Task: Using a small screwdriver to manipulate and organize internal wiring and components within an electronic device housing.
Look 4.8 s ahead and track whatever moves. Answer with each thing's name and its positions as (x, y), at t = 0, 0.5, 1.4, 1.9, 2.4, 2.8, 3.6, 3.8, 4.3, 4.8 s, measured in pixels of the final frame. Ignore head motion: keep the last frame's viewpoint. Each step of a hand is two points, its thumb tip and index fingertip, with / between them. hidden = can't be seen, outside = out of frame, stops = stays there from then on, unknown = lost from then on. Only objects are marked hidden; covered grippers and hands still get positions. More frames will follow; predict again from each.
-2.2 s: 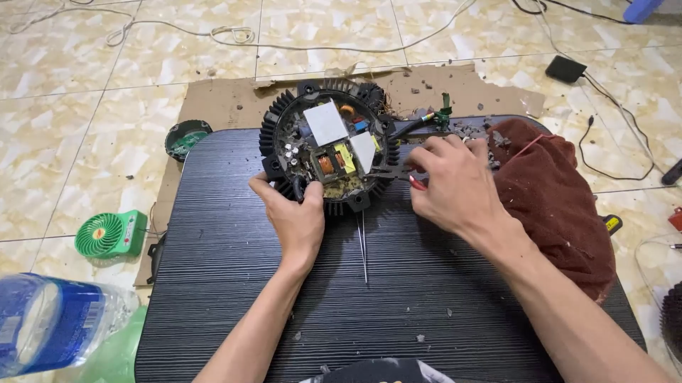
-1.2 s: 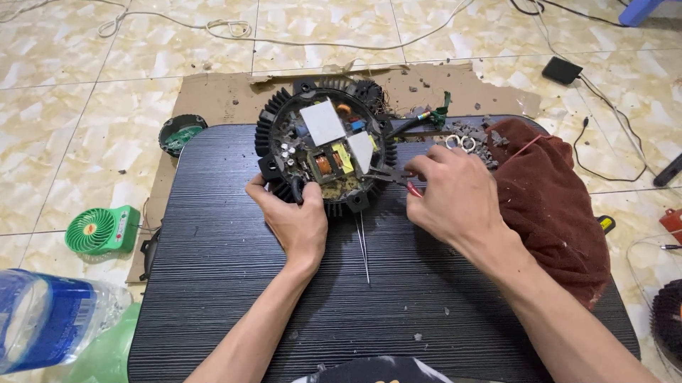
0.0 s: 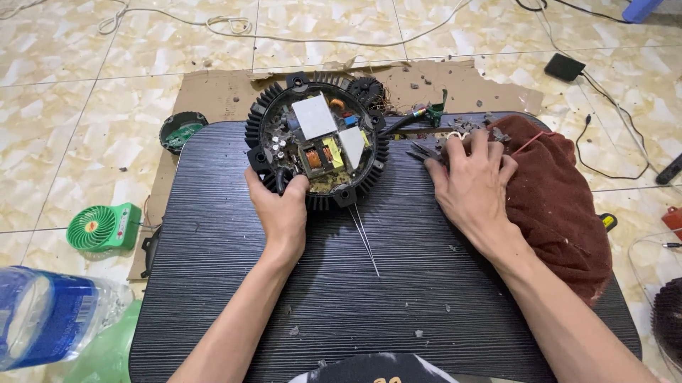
red-handled pliers: (439, 159) (459, 163) stops
metal tweezers: (364, 240) (364, 240) (445, 151) (404, 159) (402, 160) (401, 161) (397, 121) (398, 126) (402, 135) (403, 150)
left hand: (296, 191)/(260, 167) (299, 188)/(266, 164) (299, 179)/(275, 153) (298, 181)/(271, 156) (295, 183)/(262, 156) (293, 185)/(255, 157) (289, 183)/(257, 156) (290, 183)/(253, 156) (303, 181)/(268, 150) (307, 176)/(268, 156)
right hand: (430, 163)/(449, 156) (387, 229)/(359, 234) (427, 150)/(433, 142) (392, 160)/(397, 155) (396, 162)/(392, 164) (387, 145)/(381, 157) (390, 95)/(375, 131) (388, 99)/(376, 142) (370, 126)/(384, 147) (380, 124)/(384, 153)

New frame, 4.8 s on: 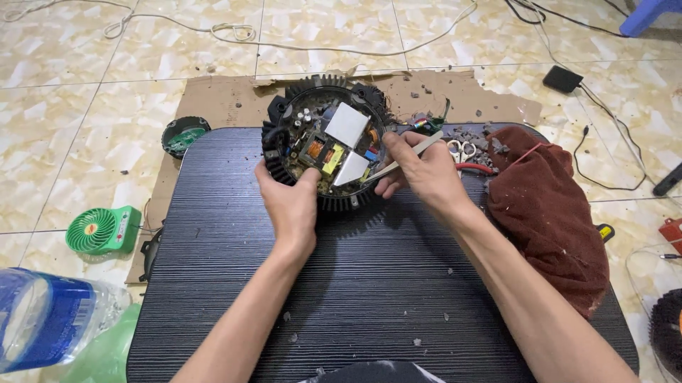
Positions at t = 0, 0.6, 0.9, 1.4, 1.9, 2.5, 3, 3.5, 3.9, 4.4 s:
metal tweezers: (404, 157) (389, 175) (423, 163) (402, 165) (405, 162) (402, 181) (414, 169) (420, 167) (415, 162) (415, 170)
left hand: (309, 181)/(271, 161) (308, 188)/(280, 163) (311, 188)/(284, 163) (313, 187)/(283, 161) (310, 188)/(279, 161) (312, 188)/(282, 163) (301, 184)/(267, 160) (297, 176)/(279, 149) (303, 169)/(264, 144) (310, 185)/(279, 160)
right hand: (382, 132)/(385, 160) (369, 152)/(361, 171) (412, 134)/(403, 157) (372, 149)/(379, 172) (391, 132)/(373, 151) (388, 153)/(381, 172) (402, 142)/(396, 163) (392, 159)/(401, 159) (385, 160)/(396, 159) (384, 166)/(394, 170)

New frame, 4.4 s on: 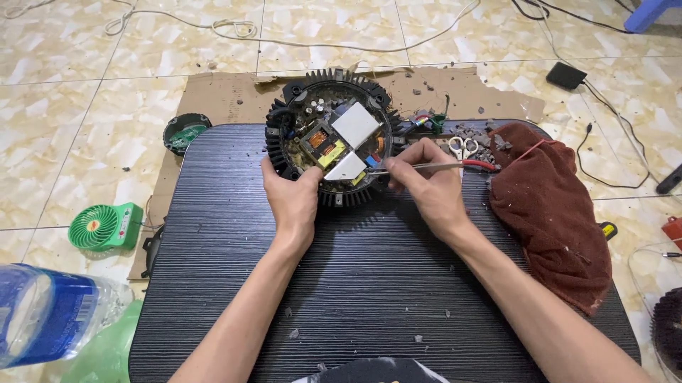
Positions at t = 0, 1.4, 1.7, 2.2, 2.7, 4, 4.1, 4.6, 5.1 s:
metal tweezers: (417, 167) (420, 178) (421, 174) (425, 157) (427, 149) (408, 154) (394, 155) (417, 171) (398, 183)
left hand: (311, 182)/(279, 157) (298, 179)/(273, 134) (300, 177)/(276, 133) (299, 177)/(275, 135) (297, 179)/(274, 135) (297, 183)/(271, 136) (299, 181)/(273, 133) (300, 180)/(275, 135) (305, 173)/(275, 134)
right hand: (385, 163)/(396, 168) (390, 163)/(400, 169) (394, 166)/(405, 162) (403, 154)/(421, 153) (405, 139)/(422, 141) (394, 144)/(398, 146) (389, 151)/(390, 158) (385, 163)/(401, 165) (370, 178)/(380, 178)

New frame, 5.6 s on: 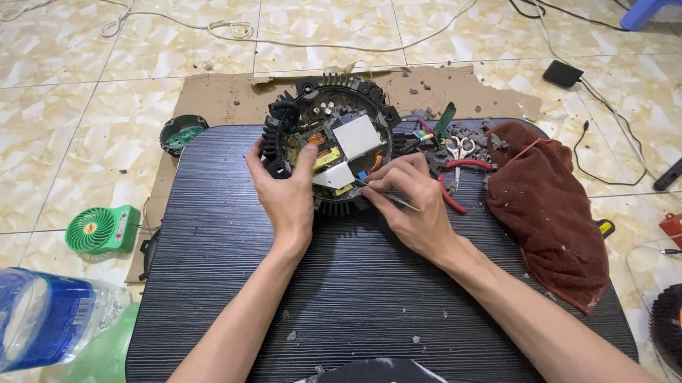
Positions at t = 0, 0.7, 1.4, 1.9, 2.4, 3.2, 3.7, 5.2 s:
round black finned housing with circuit board: (331, 143) (331, 141) (333, 142) (333, 145) (324, 146) (326, 148) (326, 147) (317, 131)
metal tweezers: (389, 196) (407, 179) (412, 177) (406, 180) (414, 175) (393, 187) (389, 200) (376, 189)
left hand: (317, 144)/(258, 139) (320, 151)/(266, 134) (323, 148)/(262, 131) (327, 149)/(257, 135) (319, 159)/(253, 151) (327, 164)/(254, 147) (328, 165)/(253, 147) (314, 152)/(242, 136)
right hand: (363, 188)/(371, 192) (380, 174)/(396, 176) (385, 181)/(395, 171) (382, 187)/(388, 183) (390, 181)/(394, 179) (382, 183)/(385, 192) (375, 189)/(381, 199) (367, 180)/(369, 186)

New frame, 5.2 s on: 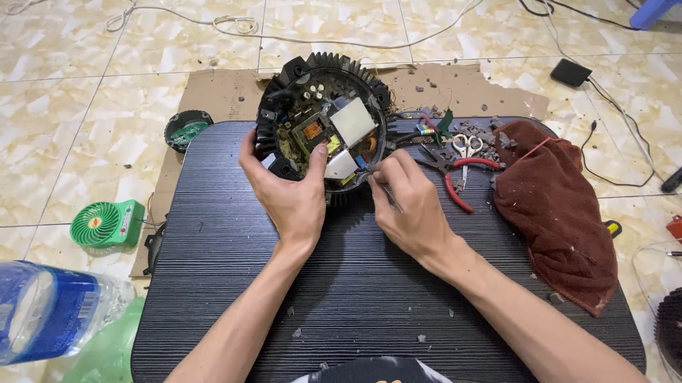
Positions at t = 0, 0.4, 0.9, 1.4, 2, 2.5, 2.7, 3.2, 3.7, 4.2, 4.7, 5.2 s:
metal tweezers: (384, 186) (404, 179) (412, 177) (410, 168) (416, 160) (406, 174) (402, 179) (400, 182) (403, 177) stops
left hand: (322, 149)/(249, 132) (318, 150)/(248, 141) (317, 150)/(248, 144) (315, 151)/(247, 145) (316, 149)/(247, 145) (288, 136)/(252, 143) (293, 134)/(256, 152) (309, 138)/(249, 147) stops
right hand: (374, 177)/(376, 183) (385, 166)/(391, 173) (382, 168)/(393, 164) (383, 159)/(395, 161) (381, 150)/(399, 148) (372, 168)/(385, 160) (369, 177)/(381, 171) (365, 180)/(378, 174) (376, 173)/(393, 166) (376, 174)/(389, 163) stops

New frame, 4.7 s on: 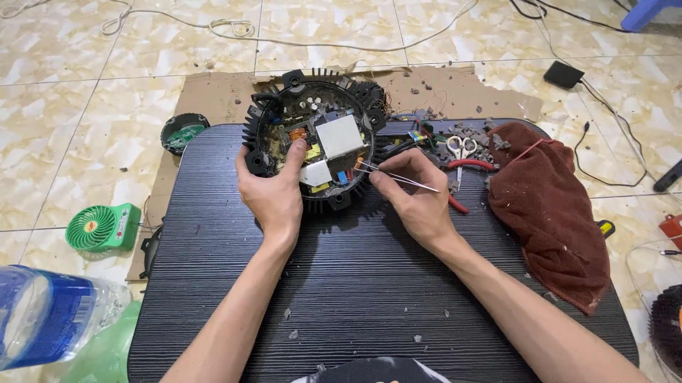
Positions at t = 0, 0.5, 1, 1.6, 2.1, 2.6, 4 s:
round black finned housing with circuit board: (312, 138) (312, 139) (313, 138) (312, 139) (315, 139) (315, 139) (327, 148)
metal tweezers: (397, 178) (396, 177) (402, 176) (397, 180) (398, 175) (402, 171) (419, 168)
left hand: (304, 141)/(243, 147) (303, 141)/(243, 147) (304, 141)/(244, 147) (303, 140)/(244, 147) (304, 140)/(243, 145) (304, 142)/(243, 146) (315, 154)/(256, 160)
right hand: (370, 174)/(381, 164) (371, 173)/(380, 163) (377, 170)/(387, 163) (376, 175)/(380, 172) (374, 166)/(375, 170) (381, 163)/(384, 159) (397, 159)/(406, 154)

